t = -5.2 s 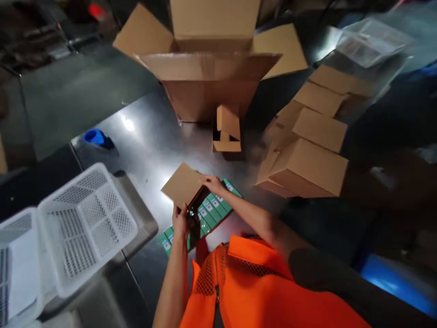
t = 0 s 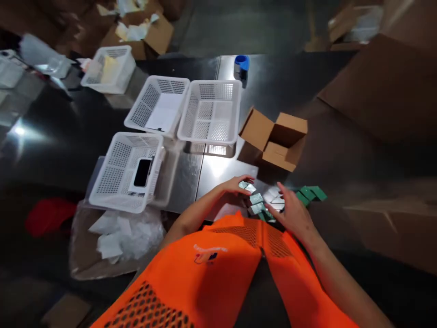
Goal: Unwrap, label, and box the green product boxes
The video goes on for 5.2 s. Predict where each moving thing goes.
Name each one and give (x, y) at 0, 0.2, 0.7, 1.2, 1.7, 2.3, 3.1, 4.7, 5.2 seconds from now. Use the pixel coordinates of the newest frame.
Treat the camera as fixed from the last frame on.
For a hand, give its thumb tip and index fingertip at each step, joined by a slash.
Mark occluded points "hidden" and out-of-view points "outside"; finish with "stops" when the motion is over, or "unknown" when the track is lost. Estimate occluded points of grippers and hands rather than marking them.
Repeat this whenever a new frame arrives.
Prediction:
bunch of green product boxes: (254, 198) (249, 199) (243, 196) (241, 195) (241, 194) (234, 187) (231, 186) (280, 147) (271, 159)
left hand: (250, 196)/(255, 180) (241, 206)/(254, 183) (236, 199)/(245, 186) (232, 200)/(236, 187) (232, 200)/(239, 187) (230, 196)/(233, 172) (228, 195)/(225, 181) (214, 195)/(214, 195) unknown
right hand: (267, 202)/(277, 183) (249, 215)/(259, 191) (251, 212)/(246, 189) (247, 211)/(246, 185) (252, 205)/(243, 188) (233, 200)/(238, 177) (230, 193)/(233, 179) (275, 151)/(281, 140) (271, 173)/(268, 153)

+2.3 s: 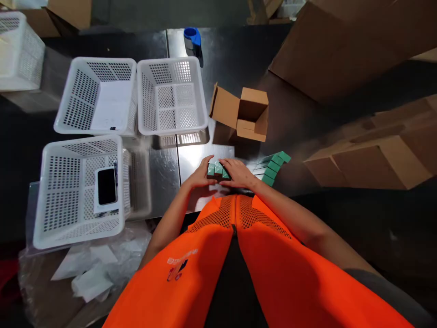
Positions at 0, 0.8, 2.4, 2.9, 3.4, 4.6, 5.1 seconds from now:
bunch of green product boxes: (218, 170) (215, 170) (251, 120) (245, 134) (242, 141) stops
bunch of green product boxes: (270, 173) (270, 173) (270, 173) (270, 173) (270, 173) (255, 180) (243, 112)
single green product box: hidden (246, 176) (246, 176) (246, 176) (246, 176) (204, 183) (206, 183)
left hand: (216, 181)/(213, 156) (214, 180)/(208, 167) (200, 184)/(200, 184) unknown
right hand: (220, 183)/(219, 160) (215, 177)/(215, 163) (249, 125)/(250, 113) (249, 147)/(241, 129) (254, 151)/(254, 122) (256, 183)/(249, 170) (238, 118)/(242, 107)

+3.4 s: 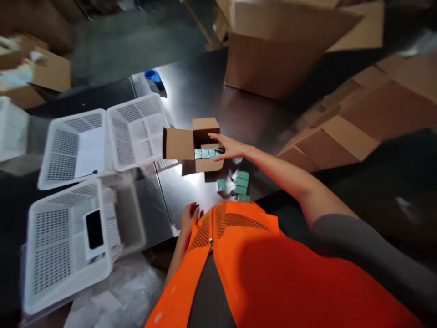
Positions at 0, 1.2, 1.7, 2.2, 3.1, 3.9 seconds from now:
bunch of green product boxes: (241, 190) (223, 189) (199, 131) (205, 148) (210, 145) (210, 145)
single green product box: (221, 185) (184, 202) (185, 202) (187, 199) (228, 188) (226, 186)
left hand: (201, 207)/(201, 205) (188, 206)/(179, 199) (191, 203)/(184, 196) (193, 198)/(186, 193) (230, 195)/(226, 183) (231, 192)/(226, 179)
right hand: (218, 162)/(212, 137) (227, 191)/(220, 180) (197, 137)/(199, 127) (202, 153)/(202, 141) (257, 168)/(244, 159) (240, 192)/(231, 177)

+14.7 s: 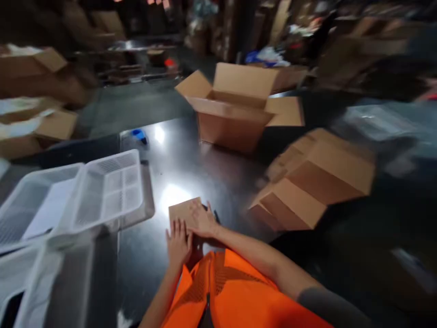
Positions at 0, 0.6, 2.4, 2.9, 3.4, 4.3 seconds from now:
small cardboard box: (186, 220) (182, 223) hidden (236, 217) (247, 219) (249, 183)
large open cardboard carton: (234, 117) (234, 117) (244, 119) (206, 147) (196, 158) (179, 177)
left hand: (189, 233)/(186, 221) (182, 237)/(184, 225) (232, 114)/(229, 108) (224, 142)/(220, 139) unknown
right hand: (186, 230)/(187, 209) (189, 238)/(174, 209) unknown

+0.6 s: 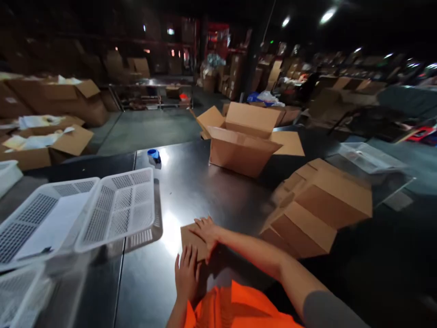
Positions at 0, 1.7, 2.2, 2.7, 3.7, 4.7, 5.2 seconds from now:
small cardboard box: (195, 243) hidden (248, 243) (261, 245) (279, 200) (185, 210) (189, 210)
large open cardboard carton: (242, 146) (254, 146) (223, 167) (213, 177) (194, 194) (204, 199) (204, 204)
left hand: (194, 259)/(197, 245) (247, 141)/(244, 136) (244, 164)/(240, 161) unknown

